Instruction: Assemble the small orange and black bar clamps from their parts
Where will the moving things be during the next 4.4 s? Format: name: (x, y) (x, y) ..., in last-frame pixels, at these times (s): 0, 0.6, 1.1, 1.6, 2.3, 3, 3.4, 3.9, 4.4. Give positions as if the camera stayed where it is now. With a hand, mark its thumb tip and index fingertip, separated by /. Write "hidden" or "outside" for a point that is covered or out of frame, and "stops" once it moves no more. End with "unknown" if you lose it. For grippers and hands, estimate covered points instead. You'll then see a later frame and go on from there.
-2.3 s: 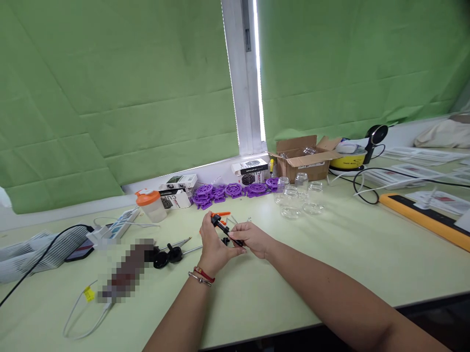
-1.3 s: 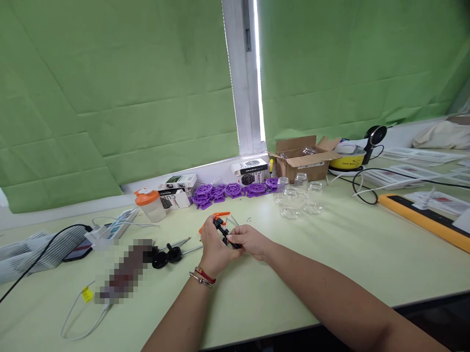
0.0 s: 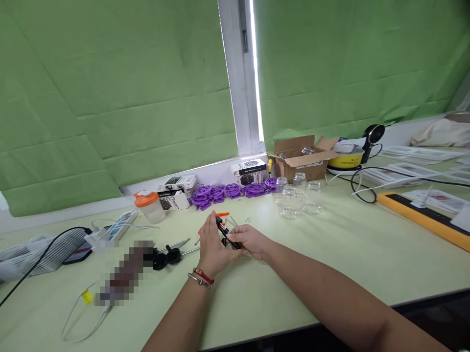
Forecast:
right hand: (227, 236)/(231, 242) (227, 236)/(232, 242) (226, 235)/(230, 242) (226, 236)/(230, 241) (228, 235)/(230, 242) (255, 220)/(253, 219) (251, 221)/(250, 223) (251, 220)/(249, 223) (238, 223)/(239, 226)

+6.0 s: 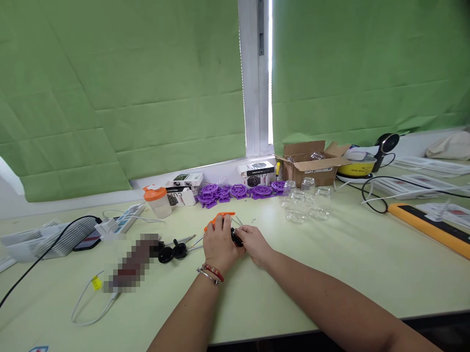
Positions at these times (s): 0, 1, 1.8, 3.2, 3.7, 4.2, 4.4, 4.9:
orange and black bar clamp: (235, 237) (231, 231) (235, 234) (233, 231) (231, 230) stops
left hand: (237, 241)/(230, 216) (244, 240)/(225, 213) (241, 241)/(230, 215) (242, 242)/(228, 215) (244, 241)/(223, 214) (238, 239)/(214, 210) (238, 239)/(215, 212) (239, 238)/(221, 215)

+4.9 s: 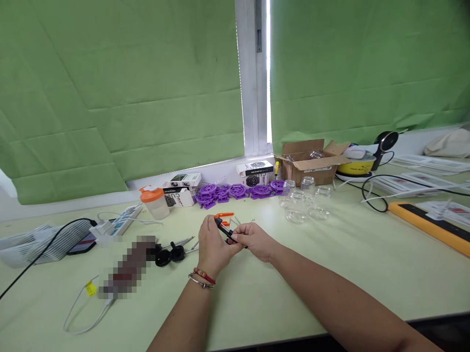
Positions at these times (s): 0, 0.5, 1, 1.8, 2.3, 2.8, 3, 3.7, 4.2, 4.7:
orange and black bar clamp: (226, 231) (232, 236) stops
left hand: (238, 240)/(219, 216) (246, 246)/(223, 214) (246, 245)/(225, 216) (246, 241)/(223, 215) (246, 241)/(225, 217) (243, 239)/(225, 219) (243, 239)/(225, 219) (239, 239)/(225, 220) stops
right hand: (232, 237)/(235, 239) (233, 236)/(235, 240) (234, 235)/(236, 239) (236, 230)/(241, 231) (235, 232)/(237, 229) (235, 228)/(235, 229) (234, 229)/(236, 230) (231, 232)/(235, 231) (233, 231)/(236, 231) (233, 229)/(237, 234)

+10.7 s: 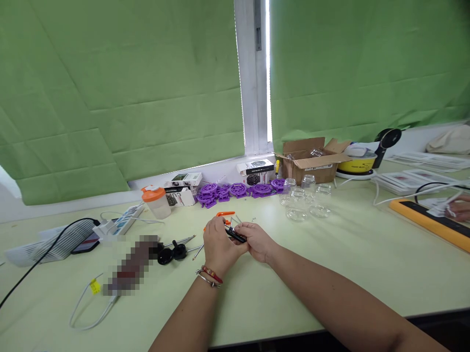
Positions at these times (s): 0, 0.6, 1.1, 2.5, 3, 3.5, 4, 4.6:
orange and black bar clamp: (233, 233) (233, 233) (230, 225) (196, 214) (194, 216) (191, 220) stops
black-handled screwdriver: (182, 251) (182, 251) (182, 251) (182, 251) (182, 251) (182, 251) (184, 250) (194, 230)
left hand: (241, 238)/(228, 222) (241, 238)/(228, 221) (243, 238)/(222, 211) (196, 202)/(192, 203) unknown
right hand: (235, 230)/(237, 231) (235, 230)/(236, 231) (236, 228)/(237, 226) (244, 223)/(244, 219) (247, 220)/(247, 218) (248, 222)/(246, 219) (249, 222)/(247, 220) (248, 217)/(247, 220)

